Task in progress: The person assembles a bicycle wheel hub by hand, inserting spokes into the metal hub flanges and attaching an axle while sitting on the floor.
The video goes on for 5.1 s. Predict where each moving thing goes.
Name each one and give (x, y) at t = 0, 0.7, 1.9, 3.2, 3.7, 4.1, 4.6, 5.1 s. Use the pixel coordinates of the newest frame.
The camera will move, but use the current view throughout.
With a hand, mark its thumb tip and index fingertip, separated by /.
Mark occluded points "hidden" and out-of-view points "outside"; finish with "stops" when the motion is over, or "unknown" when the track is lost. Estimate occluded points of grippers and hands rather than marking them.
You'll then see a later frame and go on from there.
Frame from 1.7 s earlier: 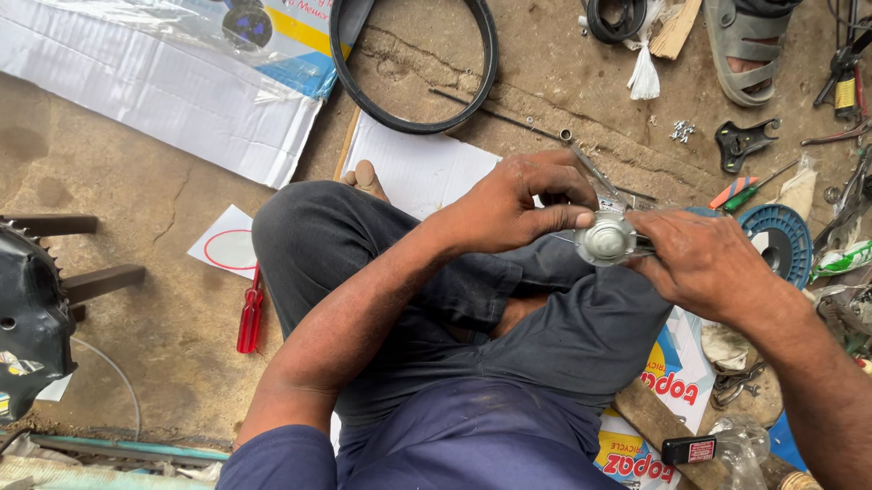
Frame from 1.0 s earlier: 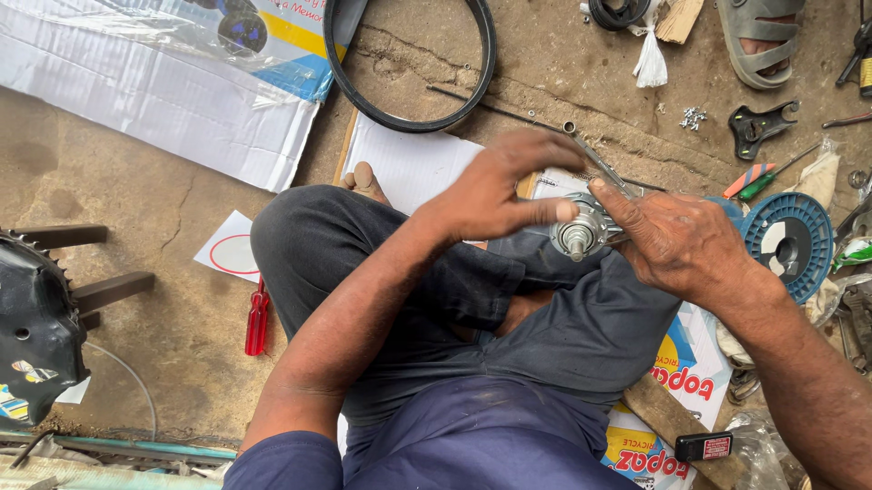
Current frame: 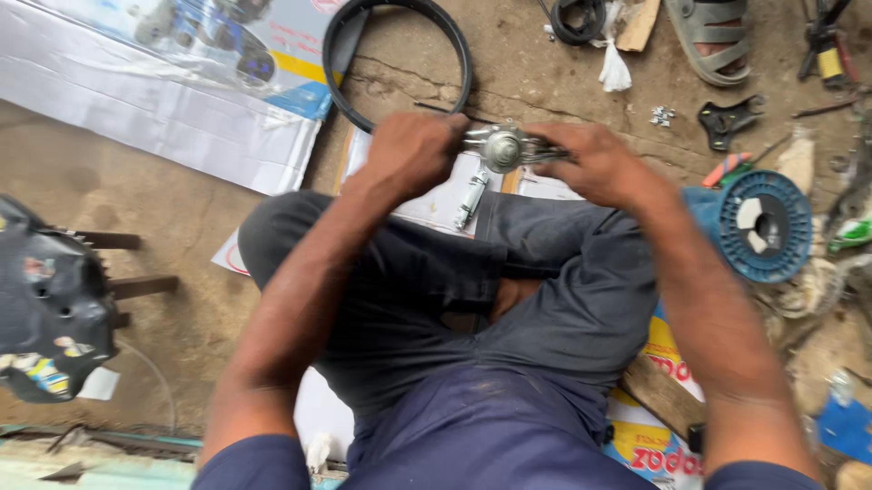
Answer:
silver wheel hub with spokes: (503, 147) (392, 106) (405, 181) (421, 243) (421, 246) (422, 251) (422, 253) (441, 200)
black wheel rim: (396, 65) (396, 65) (442, 67) (440, 132) (427, 89) (470, 157) (466, 139) (418, 127)
left hand: (452, 142)/(454, 139) (346, 95)/(345, 108) (362, 174)/(364, 176) (374, 241)/(381, 232) (376, 242)/(382, 236) (375, 251)/(381, 239) (377, 252)/(383, 239) (392, 189)/(386, 205)
right hand: (535, 172)/(523, 129) (460, 166)/(469, 138) (502, 97)/(527, 75) (504, 153)/(513, 102) (490, 143)/(502, 98) (515, 124)/(520, 125) (517, 146)/(516, 126) (467, 124)/(478, 114)

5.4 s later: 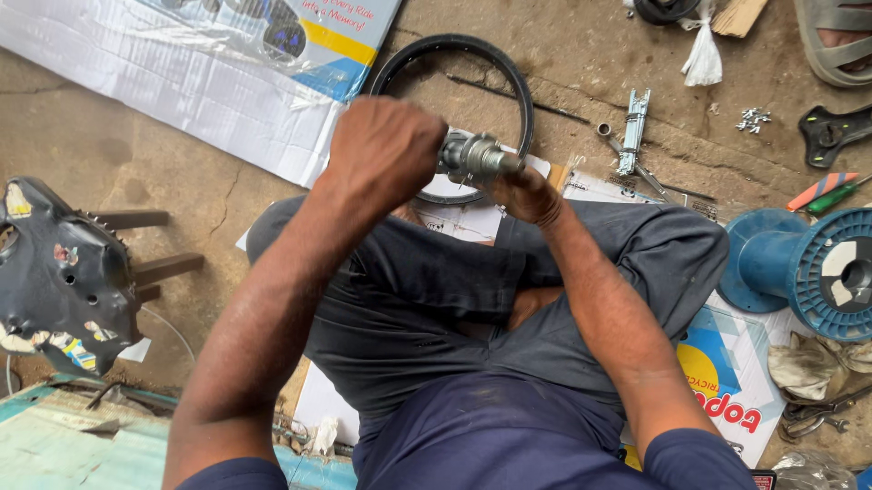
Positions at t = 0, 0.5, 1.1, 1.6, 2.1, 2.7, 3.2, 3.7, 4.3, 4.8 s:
silver wheel hub with spokes: (470, 155) (451, 119) (467, 108) (461, 94) stops
left hand: (420, 131)/(410, 151) (400, 117)/(414, 119) (431, 108)/(438, 111) (427, 106)/(431, 107) stops
right hand: (508, 165)/(452, 154) (471, 159)/(474, 146) (518, 124)/(530, 86) (479, 105)/(486, 94) (477, 125)/(471, 129) (473, 131)/(467, 131) (475, 131)/(464, 126) (473, 133)/(477, 130) (472, 134)/(467, 127) (471, 137)/(476, 131)

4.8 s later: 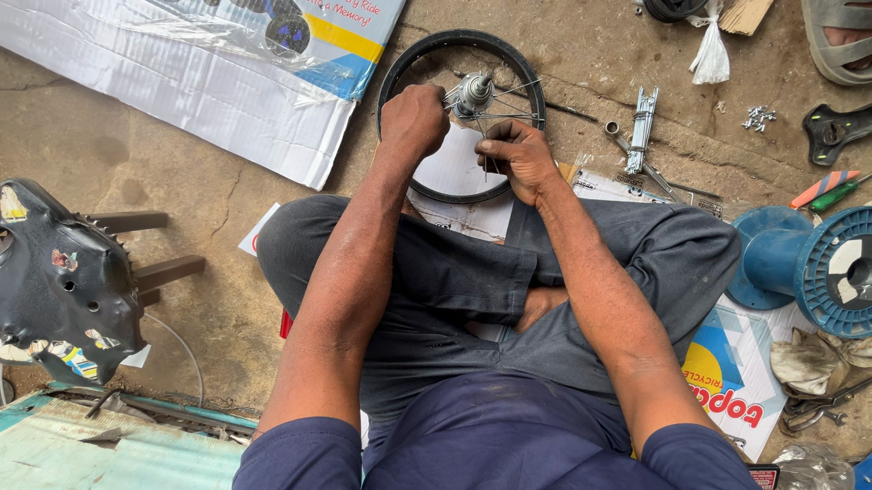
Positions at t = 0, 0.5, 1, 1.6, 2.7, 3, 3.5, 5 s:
silver wheel hub with spokes: (471, 95) (474, 97) (485, 104) (497, 104) (498, 140) (509, 161) (495, 178) (493, 169)
black wheel rim: (461, 116) (461, 116) (461, 116) (472, 127) (466, 129) (466, 129) (475, 155) (468, 170)
left hand: (437, 107)/(439, 107) (435, 107)/(434, 107) (429, 121)/(425, 91) (451, 215)/(449, 211) (445, 158)/(455, 134) (436, 143)/(441, 134) (487, 218)/(479, 210) (496, 221)/(483, 228)
right hand: (483, 141)/(487, 134) (475, 148)/(478, 143) (480, 152)/(483, 146) (487, 155)/(492, 146) (498, 190)/(501, 181) (506, 205)/(508, 189) (496, 224)/(499, 211) (505, 201)/(515, 196)

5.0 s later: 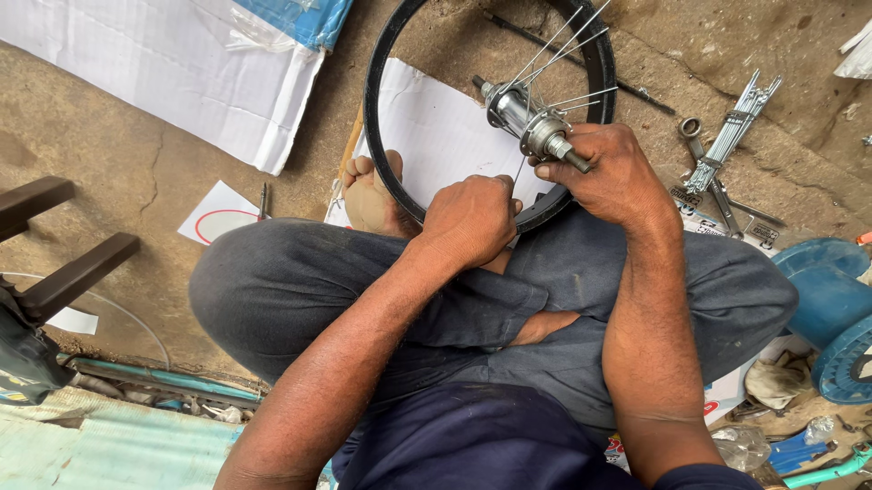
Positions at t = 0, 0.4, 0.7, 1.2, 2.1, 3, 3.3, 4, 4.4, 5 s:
silver wheel hub with spokes: (526, 120) (526, 117) (531, 106) (520, 76) (511, 58) (547, 58) (542, 58) stops
black wheel rim: (488, 109) (487, 107) (488, 93) (460, 68) (467, 38) (484, 41) (483, 43) (474, 42) (479, 40) (477, 49)
handful of small silver spoke nipples: outside outside outside outside outside hidden hidden outside (549, 239) (535, 211)
left hand: (518, 206)/(498, 208) (523, 192)/(502, 204) (525, 184)/(507, 189) (529, 162)/(510, 169) (526, 145)/(525, 121) (562, 146)/(553, 131) (559, 145)/(549, 131) (549, 145)/(537, 133) stops
right hand: (535, 174)/(551, 167) (537, 168)/(556, 164) (545, 160)/(557, 147) (546, 115)/(550, 107) (550, 112)/(555, 93) outside outside outside (557, 225)/(560, 218) (544, 206)/(551, 202)

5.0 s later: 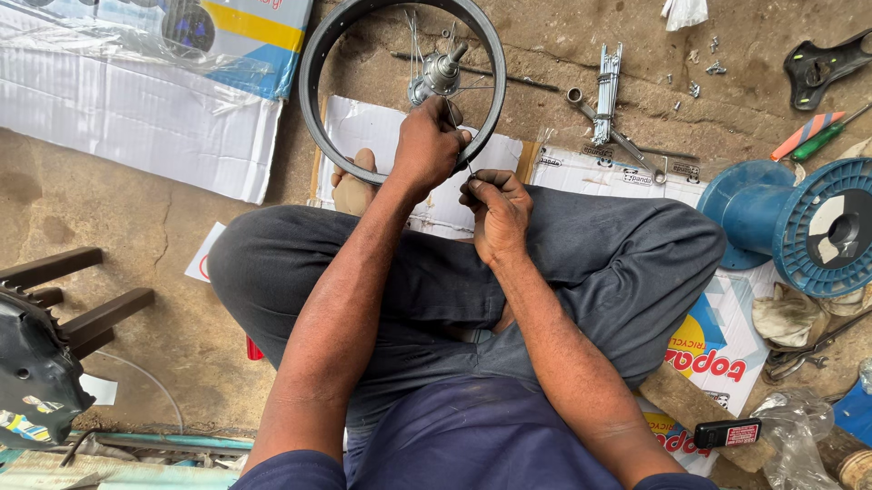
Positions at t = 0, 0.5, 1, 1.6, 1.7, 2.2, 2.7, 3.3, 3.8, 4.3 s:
handful of small silver spoke nipples: (473, 191) (471, 189) (471, 191) (473, 185) (473, 187) (476, 183) (472, 191) (527, 122) hidden hidden
right hand: (476, 182)/(480, 178) (474, 180)/(477, 170) (487, 163)/(471, 164) (485, 170)/(480, 157) (485, 164)/(475, 153) (502, 152)/(473, 144) (490, 162)/(467, 159) (531, 91)/(523, 84) (519, 78)/(521, 73) (515, 83)/(512, 76)

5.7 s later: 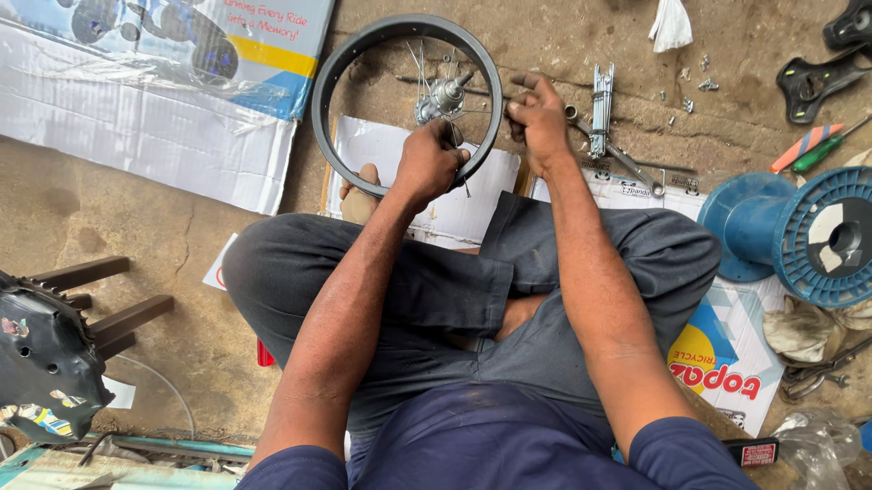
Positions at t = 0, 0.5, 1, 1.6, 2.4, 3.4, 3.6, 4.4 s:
silver wheel hub with spokes: (441, 99) (443, 94) (451, 94) (449, 101) (420, 91) stops
black wheel rim: (406, 108) (405, 104) (410, 114) (396, 126) (395, 117) (402, 105) stops
left hand: (466, 152)/(455, 146) (464, 147)/(452, 139) (448, 141)/(441, 134) (467, 109)/(445, 67) (432, 77)/(417, 62) (424, 81)/(411, 56) stops
right hand: (506, 101)/(511, 82) (520, 81)/(504, 94) (498, 149)/(497, 141) (469, 174)/(481, 166) (468, 136)/(468, 122) (439, 107)/(433, 82) (437, 105)/(440, 87) (441, 99)/(443, 94)

